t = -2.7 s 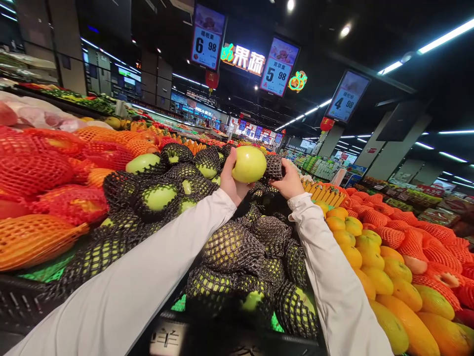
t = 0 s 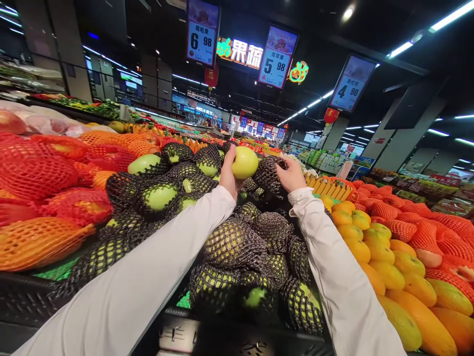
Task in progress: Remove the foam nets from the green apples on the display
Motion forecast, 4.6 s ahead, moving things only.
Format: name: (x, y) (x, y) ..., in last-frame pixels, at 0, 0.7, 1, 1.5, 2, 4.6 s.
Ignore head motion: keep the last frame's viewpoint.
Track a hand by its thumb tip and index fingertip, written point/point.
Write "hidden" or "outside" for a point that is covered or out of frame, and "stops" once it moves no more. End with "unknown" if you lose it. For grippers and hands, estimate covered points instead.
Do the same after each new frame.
green apple: (244, 162) (264, 172) (262, 171) (261, 181) (238, 165) (290, 160)
black foam net: hidden (268, 192) (269, 190) (268, 173) (248, 167) (282, 156)
left hand: (233, 144)/(243, 155) (262, 159)/(269, 163) (271, 166)/(264, 164) (270, 197)/(257, 178) (242, 148)/(249, 157) (263, 209)/(260, 195)

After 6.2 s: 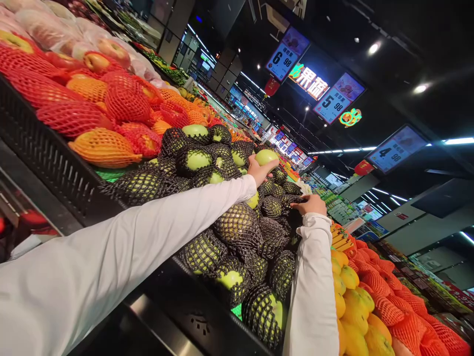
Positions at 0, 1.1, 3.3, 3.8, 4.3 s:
green apple: (267, 158) (274, 165) (252, 130) (287, 178) (271, 158)
black foam net: (293, 202) hidden (319, 185) (291, 177) (268, 165)
left hand: (278, 160)/(262, 154) (268, 149)/(277, 158) (248, 117)/(257, 130) (299, 168)/(294, 169) (268, 146)/(262, 154)
right hand: (290, 195)/(299, 198) (353, 187)/(358, 182) (322, 180)/(322, 176) (280, 184)/(287, 170) (303, 175)/(305, 173)

